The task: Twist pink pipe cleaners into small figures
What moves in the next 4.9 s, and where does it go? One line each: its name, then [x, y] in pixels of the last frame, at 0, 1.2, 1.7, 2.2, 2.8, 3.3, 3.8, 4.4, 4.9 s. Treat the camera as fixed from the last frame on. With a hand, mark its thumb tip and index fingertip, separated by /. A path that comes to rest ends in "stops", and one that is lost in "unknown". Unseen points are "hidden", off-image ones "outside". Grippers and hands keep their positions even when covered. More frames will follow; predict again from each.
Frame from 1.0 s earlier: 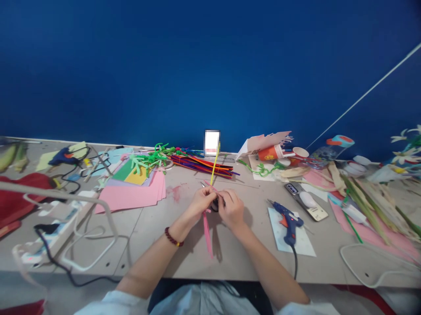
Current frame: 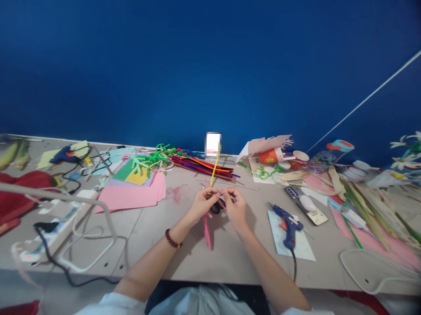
pink pipe cleaner figure: [207, 226] [200, 232] [206, 226] [208, 226] [212, 210] [215, 205] [217, 202] stops
left hand: [221, 194]/[220, 194] [218, 201]/[216, 210] [218, 193]/[218, 200] [219, 189]/[219, 195] [201, 185]/[203, 182] [215, 188]/[212, 187] [218, 192]/[214, 186] [216, 190]/[212, 183] [212, 186]/[209, 181]
right hand: [224, 191]/[222, 194] [231, 190]/[229, 193] [227, 188]/[226, 190] [225, 190]/[223, 192] [215, 196]/[214, 195] [217, 193]/[217, 193] [224, 189]/[225, 185] [227, 190]/[228, 201] unknown

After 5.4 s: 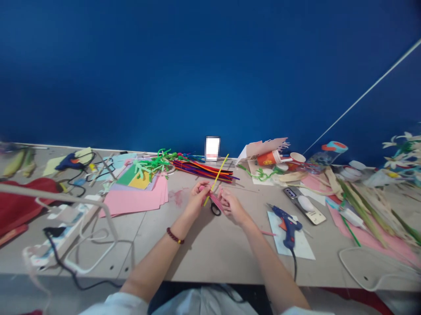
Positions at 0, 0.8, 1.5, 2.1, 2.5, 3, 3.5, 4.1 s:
pink pipe cleaner figure: [216, 200] [218, 206] [221, 208] [222, 210] [224, 207] [222, 206] [224, 213] [223, 215]
left hand: [212, 187]/[209, 183] [218, 195]/[217, 189] [217, 193]/[216, 192] [219, 194]/[217, 192] [219, 197]/[222, 193] [215, 195]/[220, 194] stops

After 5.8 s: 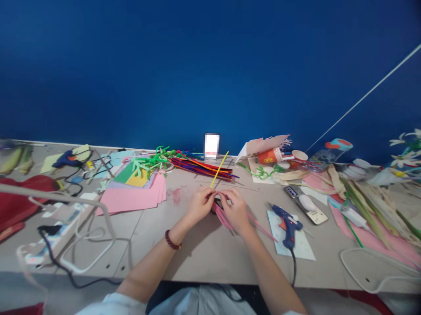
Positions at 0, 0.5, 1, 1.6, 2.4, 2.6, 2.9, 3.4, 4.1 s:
pink pipe cleaner figure: [222, 215] [207, 210] [214, 221] [211, 221] [203, 207] [201, 218] [213, 221] [201, 212] [217, 214]
long pink pipe cleaner: [259, 227] [253, 202] [250, 190] [251, 192] [254, 198] [253, 198] [253, 192] [253, 197] [254, 202]
left hand: [216, 194]/[218, 196] [215, 192]/[214, 196] [222, 201]/[220, 206] [222, 199]/[220, 208] [215, 191]/[212, 198] [220, 199]/[216, 207] [220, 199]/[217, 207] [215, 193]/[214, 200] [213, 192]/[215, 198]

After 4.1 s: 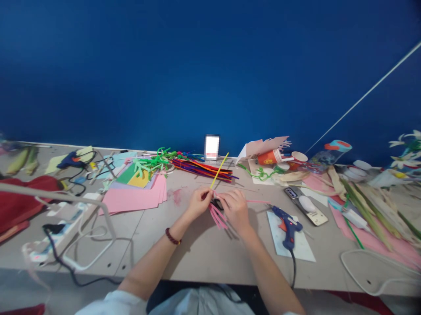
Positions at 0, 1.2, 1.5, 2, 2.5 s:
pink pipe cleaner figure: [217, 214] [221, 209] [223, 210] stops
long pink pipe cleaner: [254, 202] [252, 185] [256, 184] [262, 178] [257, 163]
left hand: [214, 192]/[215, 198] [216, 189]/[218, 192] [215, 189]/[218, 190] [217, 193]/[217, 192] [219, 194]/[217, 194]
right hand: [220, 197]/[217, 198] [227, 195]/[224, 191] [219, 195]/[218, 193] stops

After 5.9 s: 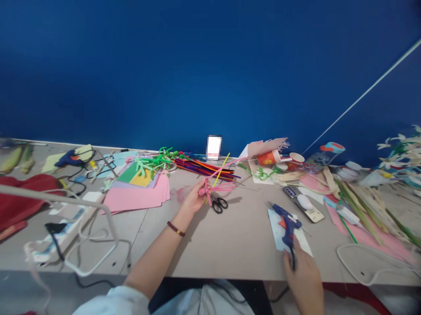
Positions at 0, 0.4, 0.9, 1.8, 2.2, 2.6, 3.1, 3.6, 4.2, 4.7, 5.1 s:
pink pipe cleaner figure: [211, 190] [211, 188] [215, 188] [198, 178] [200, 183] [202, 191] [209, 198] [211, 201] [210, 201] [209, 200] [202, 193]
long pink pipe cleaner: [223, 166] [223, 164] [232, 166] [209, 144] [206, 150] [214, 160] [218, 165] [216, 166] [210, 165] [216, 168] [211, 189]
black-handled scissors: [217, 202] [217, 202] [219, 204] [243, 208] [232, 199] [219, 201] [219, 201] [221, 200] [221, 198] [227, 198] [238, 196]
left hand: [206, 179]/[207, 183] [204, 178]/[205, 179] [211, 180]/[211, 182] [194, 172]/[194, 171] [197, 178]/[196, 177] [203, 182]/[201, 181] [211, 188]/[208, 188] [212, 190]/[210, 190] [212, 188]/[209, 191] [210, 188]/[209, 190] [202, 182]/[203, 183]
right hand: [285, 252]/[290, 237] [286, 249]/[289, 238] [221, 208]/[220, 206] [241, 212]/[242, 210] [227, 198]/[225, 203] [212, 202]/[214, 208] [210, 200]/[212, 208] [211, 200]/[214, 208] [214, 200]/[214, 208] [218, 197]/[218, 206] [236, 199]/[235, 201]

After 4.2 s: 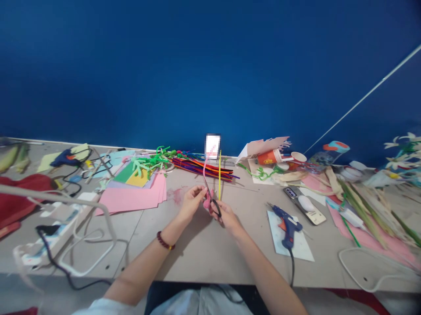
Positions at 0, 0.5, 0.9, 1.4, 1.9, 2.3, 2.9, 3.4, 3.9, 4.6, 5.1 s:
pink pipe cleaner figure: [207, 203] [206, 201] [199, 194] [180, 187] [173, 195] [183, 212] [185, 209] [201, 206] [211, 201] [209, 194] [211, 196]
long pink pipe cleaner: [205, 166] [212, 170] [206, 193] [206, 193] [206, 193] [206, 193] [206, 193] [206, 193] hidden hidden hidden
black-handled scissors: [214, 205] [219, 206] [234, 200] [231, 200] [231, 205] stops
yellow pipe cleaner: [220, 177] [220, 177] [220, 177] [220, 177] [219, 177] [231, 150] [204, 166] stops
left hand: [209, 190]/[206, 192] [207, 189]/[206, 191] [199, 183]/[200, 184] [176, 174]/[175, 177] [161, 185]/[162, 191] [170, 193]/[170, 199] [185, 186]/[181, 194] [200, 187]/[198, 189] [196, 181]/[205, 188] [210, 194]/[208, 190] [210, 197]/[212, 195]
right hand: [211, 202]/[211, 210] [215, 198]/[215, 208] [234, 200]/[233, 201] [234, 199]/[234, 199] [227, 195]/[225, 196] [256, 175]/[253, 173] [219, 170]/[219, 164] [208, 208]/[206, 207] [209, 200]/[209, 203] [215, 195]/[215, 191] [217, 194]/[216, 193]

